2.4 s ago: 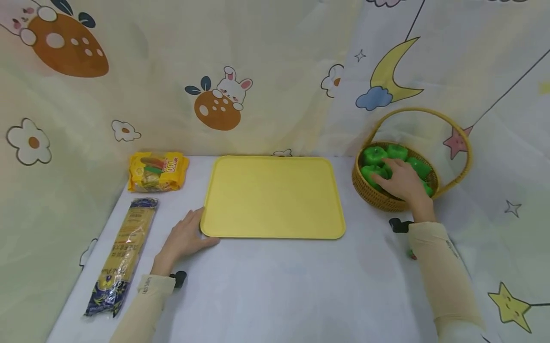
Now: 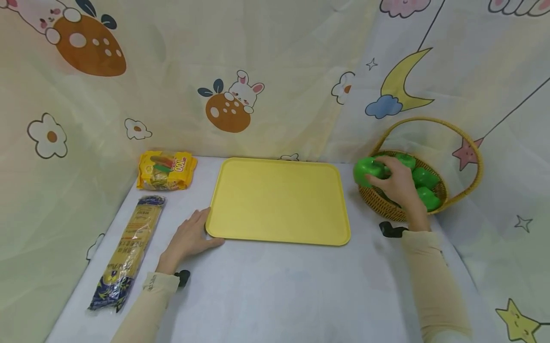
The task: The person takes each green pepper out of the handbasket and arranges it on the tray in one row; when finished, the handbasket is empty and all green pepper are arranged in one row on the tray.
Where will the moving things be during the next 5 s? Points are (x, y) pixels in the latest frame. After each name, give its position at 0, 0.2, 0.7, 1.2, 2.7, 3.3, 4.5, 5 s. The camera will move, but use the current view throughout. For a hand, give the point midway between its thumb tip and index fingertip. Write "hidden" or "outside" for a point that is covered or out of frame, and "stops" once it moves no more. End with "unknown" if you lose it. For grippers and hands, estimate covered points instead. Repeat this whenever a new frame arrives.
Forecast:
green bell pepper: (368, 172) (350, 176) (305, 188) (291, 187) (232, 183) (220, 182) stops
right hand: (374, 169) (356, 174) (309, 187) (295, 186) (232, 183) (221, 181) (232, 173) (272, 171)

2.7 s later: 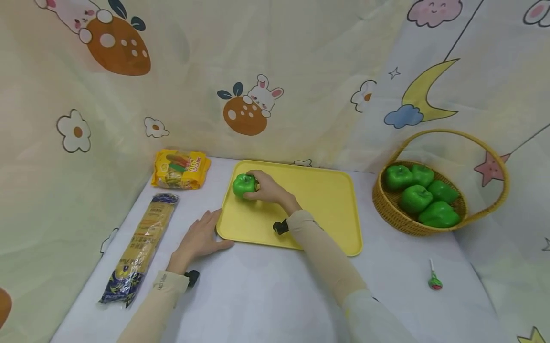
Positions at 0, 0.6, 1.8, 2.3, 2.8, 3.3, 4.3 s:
green bell pepper: (245, 186) (233, 184) stops
right hand: (246, 186) (234, 183) (246, 176) (287, 175) (353, 174) (414, 177) (425, 187)

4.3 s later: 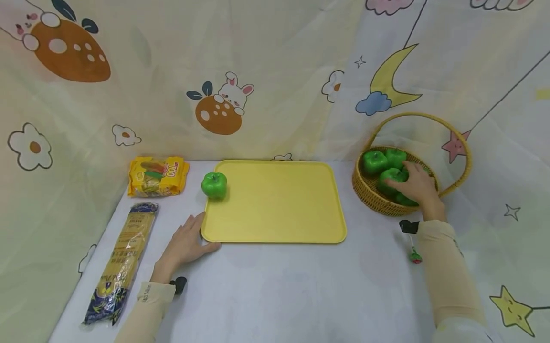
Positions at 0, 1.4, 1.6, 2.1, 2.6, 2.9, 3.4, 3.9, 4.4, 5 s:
green bell pepper: (392, 181) (390, 179) (391, 178) (392, 175) (388, 167) (380, 164) (358, 166) (327, 179) (307, 193) (297, 191)
right hand: (398, 171) (392, 177) (391, 175) (394, 173) (388, 166) (381, 163) (357, 164) (326, 181) (304, 194) (297, 191)

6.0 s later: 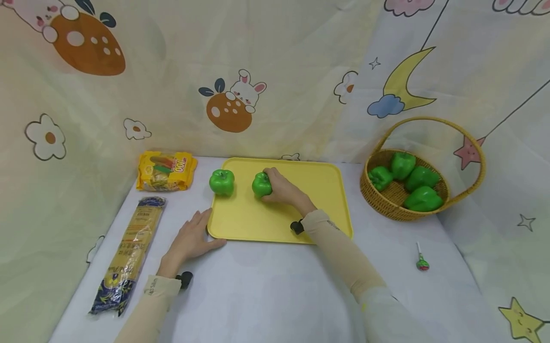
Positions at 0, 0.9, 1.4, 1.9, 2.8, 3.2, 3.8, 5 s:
green bell pepper: (263, 186) (246, 183) stops
right hand: (263, 186) (245, 183) (244, 183) (244, 183) (260, 185) (275, 186) (310, 186) (382, 159)

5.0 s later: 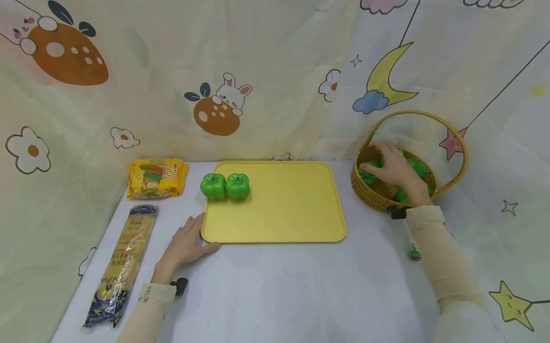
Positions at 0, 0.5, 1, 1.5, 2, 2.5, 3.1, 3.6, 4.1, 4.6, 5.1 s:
green bell pepper: (369, 173) (369, 173) (368, 172) (367, 172) (368, 171) (372, 168) (371, 162) (364, 158) (341, 164) (312, 179) (296, 184)
right hand: (370, 155) (371, 159) (371, 167) (371, 172) (373, 169) (378, 165) (377, 160) (371, 159) (347, 165) (319, 179) (302, 184)

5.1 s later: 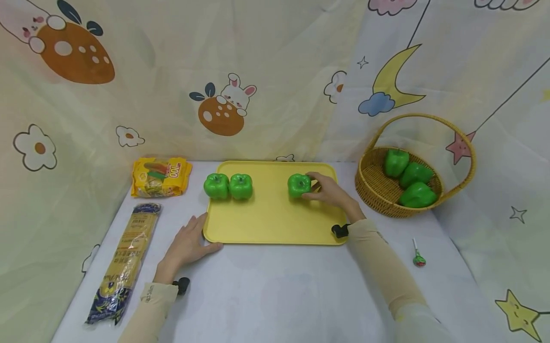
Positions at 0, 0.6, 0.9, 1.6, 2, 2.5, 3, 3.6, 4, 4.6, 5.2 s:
green bell pepper: (299, 186) (286, 187) (277, 187) (267, 185) stops
right hand: (306, 185) (290, 186) (283, 186) (272, 184) (269, 183) (269, 183) (275, 183) (308, 174) (340, 159) (387, 142) (393, 141)

